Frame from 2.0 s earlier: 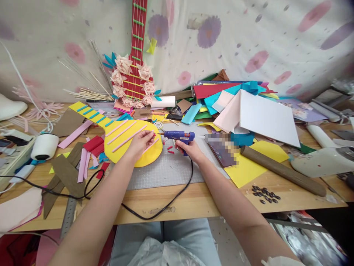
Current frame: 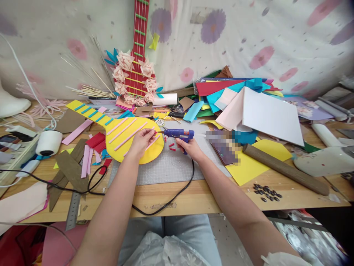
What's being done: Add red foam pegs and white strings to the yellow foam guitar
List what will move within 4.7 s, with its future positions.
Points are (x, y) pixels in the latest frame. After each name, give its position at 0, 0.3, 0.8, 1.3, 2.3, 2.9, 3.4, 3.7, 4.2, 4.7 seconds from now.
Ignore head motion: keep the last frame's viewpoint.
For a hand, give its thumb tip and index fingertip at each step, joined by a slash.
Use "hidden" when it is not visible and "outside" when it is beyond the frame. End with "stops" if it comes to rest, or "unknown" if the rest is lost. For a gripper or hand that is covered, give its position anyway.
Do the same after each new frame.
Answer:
right hand: (175, 139)/(179, 144) (174, 139)/(179, 145) (175, 139)/(179, 144) (175, 138)/(179, 143) (175, 138)/(179, 144) (176, 138)/(179, 144) (175, 138)/(180, 144) (176, 138)/(179, 144) (176, 138)/(179, 144) (182, 135)/(184, 138)

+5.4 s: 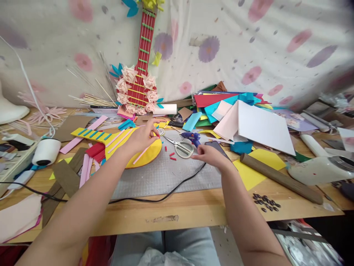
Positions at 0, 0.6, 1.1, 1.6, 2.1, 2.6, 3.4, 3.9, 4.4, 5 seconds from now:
small red foam peg: (159, 136) (159, 137) (162, 137) (157, 141) (158, 142) (157, 143) (157, 143) (156, 138) (156, 139) (157, 141)
left hand: (158, 138)/(160, 124) (158, 139)/(163, 117) (133, 128)/(133, 120) (110, 146)/(99, 134) (113, 148)/(105, 135) (111, 147)/(103, 135) (112, 146)/(105, 133) (121, 137)/(123, 131) (151, 145)/(153, 140) (151, 145)/(153, 140)
right hand: (189, 155)/(198, 153) (161, 140)/(161, 140) (160, 137)/(163, 134) (156, 143)/(160, 140) (159, 144)/(159, 143) (160, 146)/(158, 145) (160, 146)/(158, 146) (160, 142)/(158, 138) (156, 138)/(153, 136) (158, 140)/(158, 141)

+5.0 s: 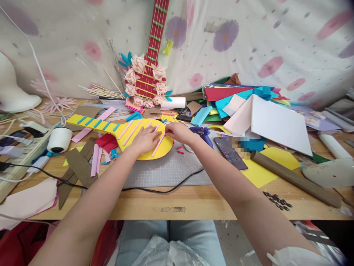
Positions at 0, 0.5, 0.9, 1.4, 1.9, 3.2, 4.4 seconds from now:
blue hot glue gun: (202, 133) (202, 133) (202, 133) (202, 133) (182, 117) (174, 115) (204, 125)
right hand: (167, 133)/(166, 134) (167, 133)/(168, 134) (175, 134)/(177, 133) (196, 137)/(204, 140) (179, 121)/(186, 128) (169, 121)/(180, 122) (198, 126)/(200, 131)

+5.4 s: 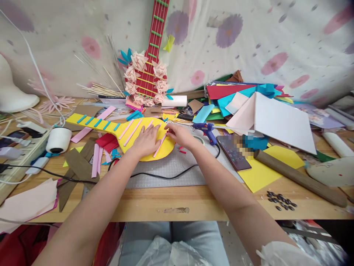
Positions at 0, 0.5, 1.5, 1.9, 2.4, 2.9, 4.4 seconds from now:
right hand: (168, 134)/(164, 132) (169, 133)/(166, 135) (168, 134)/(165, 132) (182, 138)/(179, 137) (175, 143)/(175, 140) (172, 138)/(172, 137) (166, 139)/(168, 139)

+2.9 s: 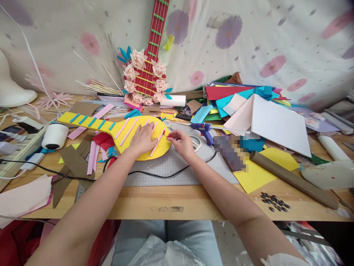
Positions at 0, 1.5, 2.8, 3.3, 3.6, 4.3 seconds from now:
small red foam peg: (168, 138) (163, 138) (164, 138) (163, 136) (162, 136) (155, 132)
left hand: (156, 138)/(154, 124) (151, 136)/(153, 122) (154, 136)/(156, 124) (162, 136)/(162, 138) (160, 135)/(161, 135) (153, 132)/(154, 131)
right hand: (169, 137)/(169, 136) (163, 138)/(165, 138) (164, 138)/(167, 137) (164, 139)/(166, 138) (167, 138)/(169, 137) (198, 130)/(204, 132)

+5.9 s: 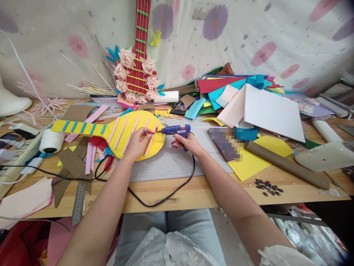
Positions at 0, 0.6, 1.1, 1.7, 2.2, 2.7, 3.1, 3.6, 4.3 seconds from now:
blue hot glue gun: (178, 130) (178, 131) (178, 130) (179, 130) (179, 130) (191, 126) (195, 124) (196, 125) (181, 126)
small red foam peg: (153, 133) (153, 133) (152, 133) (152, 133) (152, 133) (153, 131) (152, 129) (151, 123) (154, 130)
left hand: (151, 134)/(152, 133) (151, 134)/(152, 133) (151, 134)/(152, 133) (151, 134)/(152, 133) (151, 134)/(152, 134) (150, 133)/(152, 132) (150, 130)/(151, 129) (149, 123)/(150, 122) (151, 129)/(151, 134)
right hand: (174, 134)/(180, 143) (174, 135)/(180, 144) (174, 134)/(179, 143) (174, 135)/(180, 143) (174, 134)/(180, 143) (185, 128)/(187, 136) (191, 128)/(198, 129) (195, 134)/(204, 137) (176, 130)/(178, 137)

